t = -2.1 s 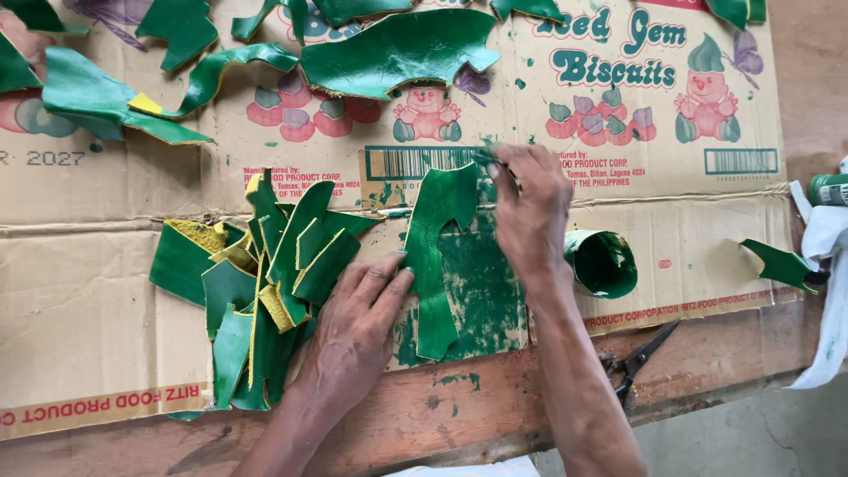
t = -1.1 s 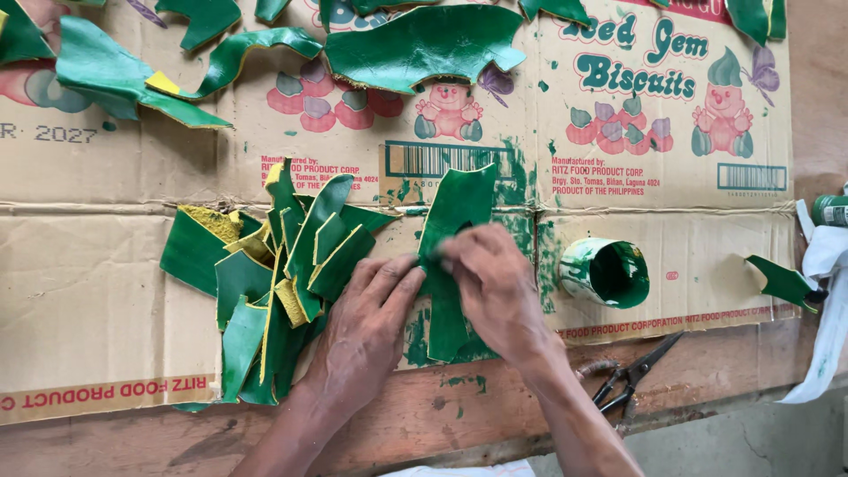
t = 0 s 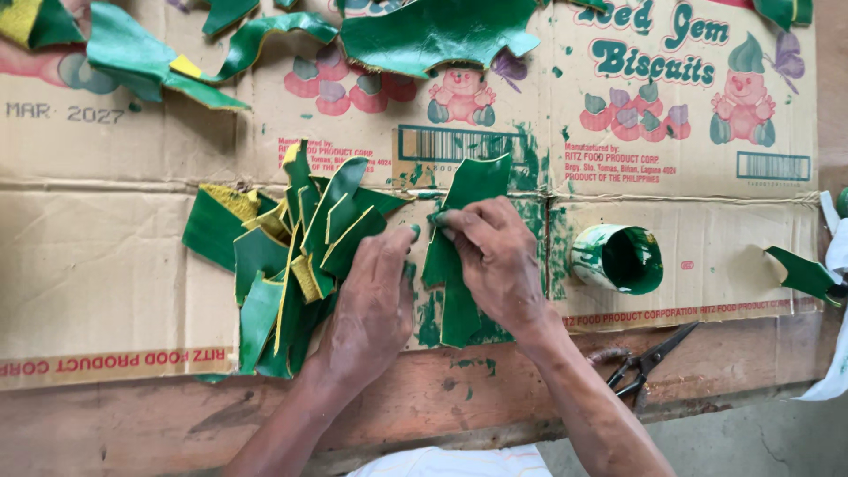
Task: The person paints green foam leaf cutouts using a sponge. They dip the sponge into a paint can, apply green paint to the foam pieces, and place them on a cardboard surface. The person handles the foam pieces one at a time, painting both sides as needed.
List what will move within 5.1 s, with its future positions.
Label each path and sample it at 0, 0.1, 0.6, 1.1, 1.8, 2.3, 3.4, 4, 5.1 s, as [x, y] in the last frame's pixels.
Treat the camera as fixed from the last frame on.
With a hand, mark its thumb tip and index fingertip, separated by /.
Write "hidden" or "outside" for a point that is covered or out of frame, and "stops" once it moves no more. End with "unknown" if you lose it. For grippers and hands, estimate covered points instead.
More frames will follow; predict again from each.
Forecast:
small green paint-soaked sponge: [439, 220] [433, 243] [475, 186] [453, 313] [456, 333] [472, 330] [459, 380] [509, 165] [457, 341]
left hand: [401, 279]/[411, 226] [396, 276]/[403, 223] [422, 299]/[415, 224] [421, 301]/[418, 223] [421, 301]/[426, 225] [417, 304]/[430, 235] [437, 295]/[438, 222] [431, 299]/[422, 220] [408, 299]/[402, 206]
right hand: [451, 232]/[443, 218] [447, 253]/[438, 240] [482, 194]/[478, 181] [465, 319]/[456, 315] [460, 339]/[457, 330] [486, 321]/[479, 314] [478, 378]/[471, 370] [517, 179]/[513, 159] [469, 351]/[456, 339]

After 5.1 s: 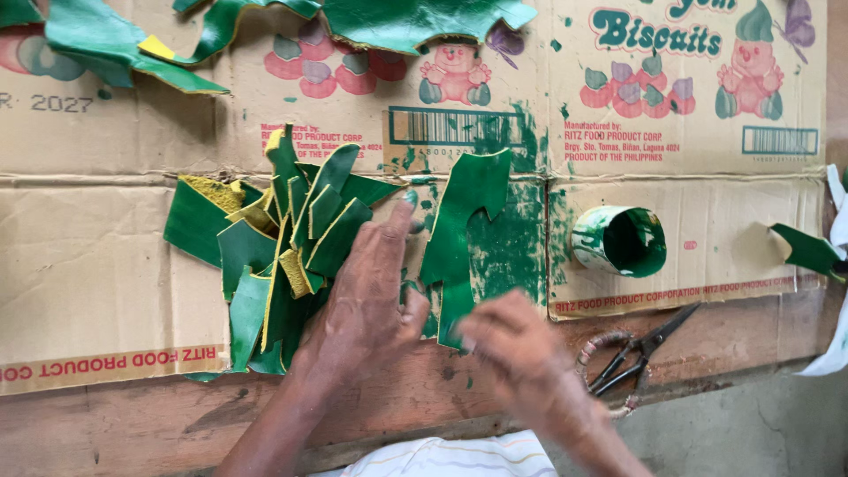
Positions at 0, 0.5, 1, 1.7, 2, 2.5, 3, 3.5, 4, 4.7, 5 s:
small green paint-soaked sponge: [458, 333] [456, 212] [464, 257] [454, 329] [494, 260] [439, 342] [451, 373] [459, 394] [497, 371] [687, 330] [667, 302]
long notched green foam cutout: [453, 241] [451, 246] [451, 248] [455, 249] [460, 252] [460, 252] [460, 252] [460, 252] [496, 230] [674, 75] [697, 27]
left hand: [408, 289]/[401, 194] [428, 289]/[421, 207] [427, 293]/[424, 206] [428, 300]/[418, 203] [411, 293]/[406, 200] [401, 287]/[415, 199] [400, 286]/[415, 204] [417, 270]/[410, 197] [490, 263]/[475, 161] [670, 87]/outside [699, 36]/outside
right hand: [471, 342]/[458, 330] [465, 218]/[464, 207] [475, 268]/[471, 255] [468, 340]/[455, 329] [497, 268]/[488, 257] [450, 352]/[436, 344] [466, 378]/[455, 366] [481, 411]/[470, 397] [514, 390]/[513, 377] [668, 339]/[720, 329] [655, 314]/[697, 302]

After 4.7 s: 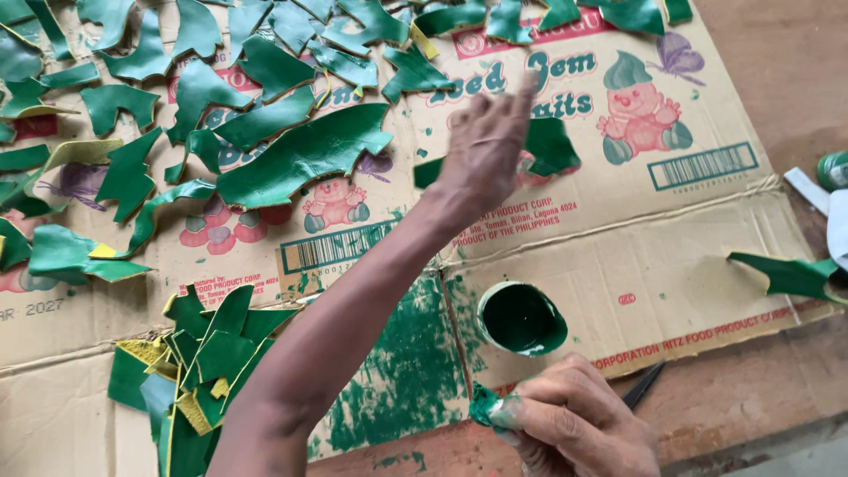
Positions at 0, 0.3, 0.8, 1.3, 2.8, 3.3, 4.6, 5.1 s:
small green paint-soaked sponge: [486, 407] [493, 376] [502, 353] [484, 376] [556, 289] [557, 265] [527, 255] [531, 254]
long notched green foam cutout: [504, 156] [536, 106] [523, 68] [525, 67] [509, 64] [507, 91] [547, 81] [522, 76]
left hand: [509, 164]/[526, 67] [545, 109]/[592, 32] [540, 77]/[568, 1] [492, 62]/[537, 13] [547, 77]/[585, 24] [566, 173]/[590, 119] [561, 92]/[576, 64] [528, 94]/[545, 54]
right hand: [488, 419]/[500, 401] [497, 390]/[508, 371] [505, 369]/[509, 342] [490, 383]/[501, 365] [556, 305]/[577, 280] [559, 279]/[577, 255] [530, 272]/[548, 252] [535, 272]/[545, 245]

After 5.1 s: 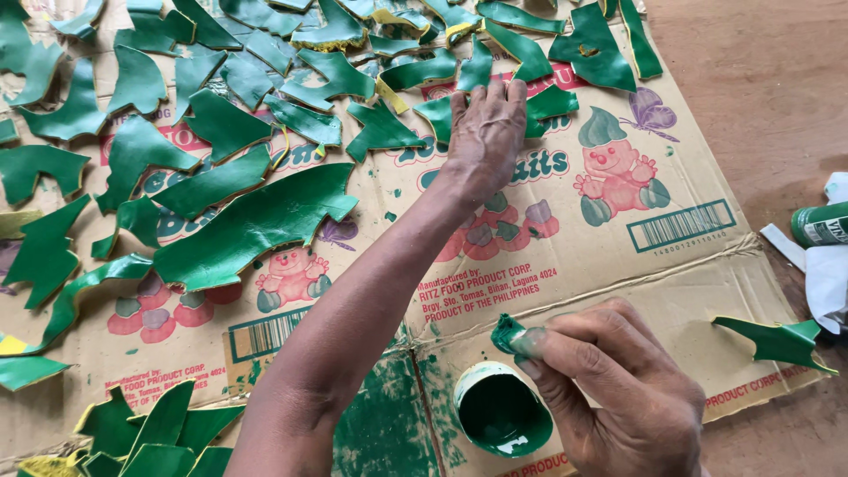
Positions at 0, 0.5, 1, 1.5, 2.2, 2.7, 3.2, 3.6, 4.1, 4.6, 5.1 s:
small green paint-soaked sponge: [510, 335] [480, 424] outside [472, 410] [480, 392] [491, 400] [344, 402] [346, 456] [332, 408] [333, 391] [326, 454]
small rectangular green foam cutout: hidden hidden [208, 460] [322, 436] [326, 447] [332, 446] [325, 444] [320, 437] [321, 448] [332, 443] outside
left hand: [501, 135]/[515, 96] [465, 302]/[496, 256] outside/[183, 460] outside/[303, 424] outside/[311, 406] outside/[295, 431] outside/[303, 467] outside/[304, 472] outside outside/[275, 457] outside/[277, 474]
right hand: [516, 354]/[524, 328] [492, 438]/[500, 423] outside [492, 422]/[483, 411] [492, 404]/[483, 388] [504, 408]/[496, 389] [351, 409]/[341, 398] [358, 474]/[348, 464] [338, 414]/[329, 408] [340, 397]/[332, 390] [339, 460]/[323, 451]

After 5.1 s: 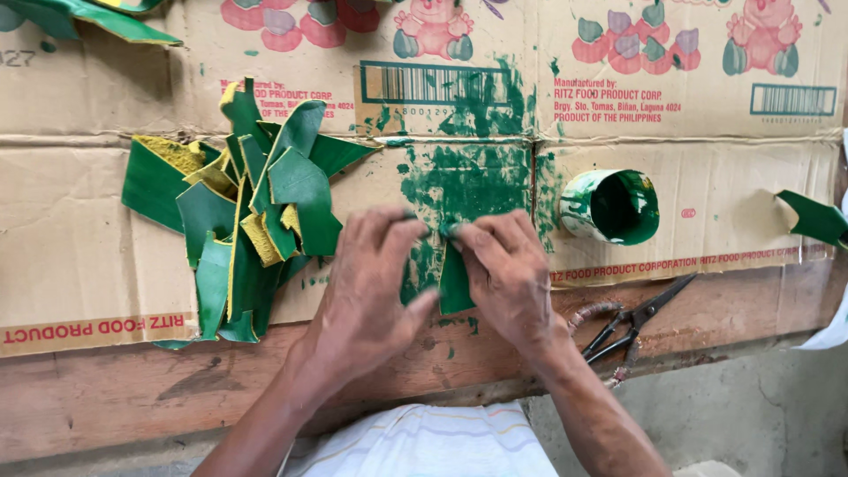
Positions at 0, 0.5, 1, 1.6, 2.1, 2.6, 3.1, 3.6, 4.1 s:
small green paint-soaked sponge: [452, 232] [512, 197] [443, 213] [447, 307] [434, 205] [471, 246] [473, 315] [476, 358] [509, 331]
small rectangular green foam cutout: [456, 278] [453, 274] [439, 244] [445, 244] [445, 244] [445, 244] [445, 244] [445, 244] [464, 209]
left hand: [428, 296]/[418, 232] [440, 329]/[426, 242] [432, 289]/[413, 222] [412, 287]/[403, 232] [416, 271]/[393, 224] [415, 276]/[394, 225] [413, 273]/[392, 221] [407, 267]/[403, 213] [471, 244]/[460, 164]
right hand: [459, 241]/[457, 228] [511, 207]/[519, 193] [452, 225]/[448, 205] [458, 309]/[452, 303] [445, 207]/[435, 197] [477, 245]/[465, 247] [490, 311]/[478, 307] [499, 366]/[483, 356] [522, 343]/[527, 330]

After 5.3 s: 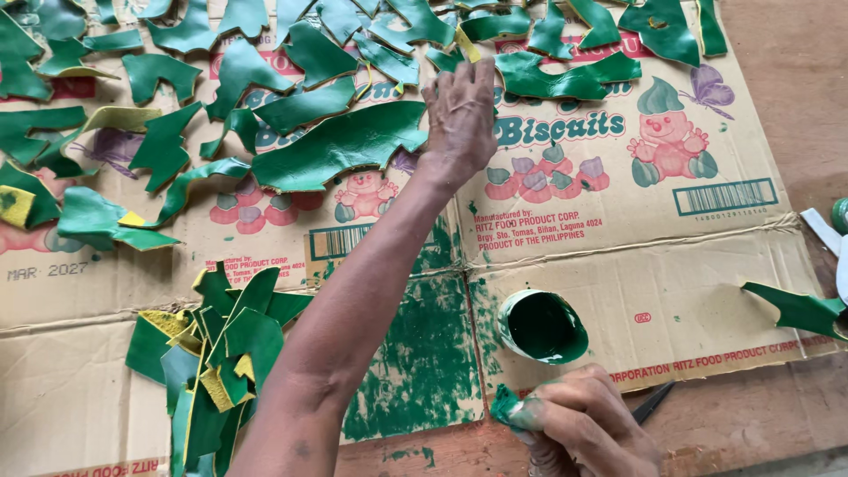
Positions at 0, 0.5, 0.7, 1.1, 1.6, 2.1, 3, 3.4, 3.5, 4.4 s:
small green paint-soaked sponge: [507, 408] [450, 391] [399, 420] [340, 449] [505, 314] [517, 311] [506, 317] [357, 315] [354, 315] [365, 331]
small rounded green foam cutout: [254, 343] [262, 348] [266, 350] [273, 354] [366, 316] [370, 341] [372, 344] [368, 348] [366, 347] [375, 351]
left hand: [476, 117]/[486, 64] [375, 198]/[370, 161] [257, 313]/[248, 270] [245, 361]/[252, 333] [368, 354]/[350, 299] [384, 390]/[347, 306] [335, 342]/[333, 308] [342, 357]/[340, 326] [341, 359]/[339, 329] [332, 358]/[326, 325]
right hand: [514, 406]/[524, 397] [460, 402]/[463, 380] [409, 426]/[405, 407] [366, 457]/[356, 446] [513, 318]/[508, 305] [533, 322]/[528, 309] [514, 329]/[509, 321] [370, 319]/[359, 310] [368, 316]/[355, 308] [378, 334]/[368, 328]

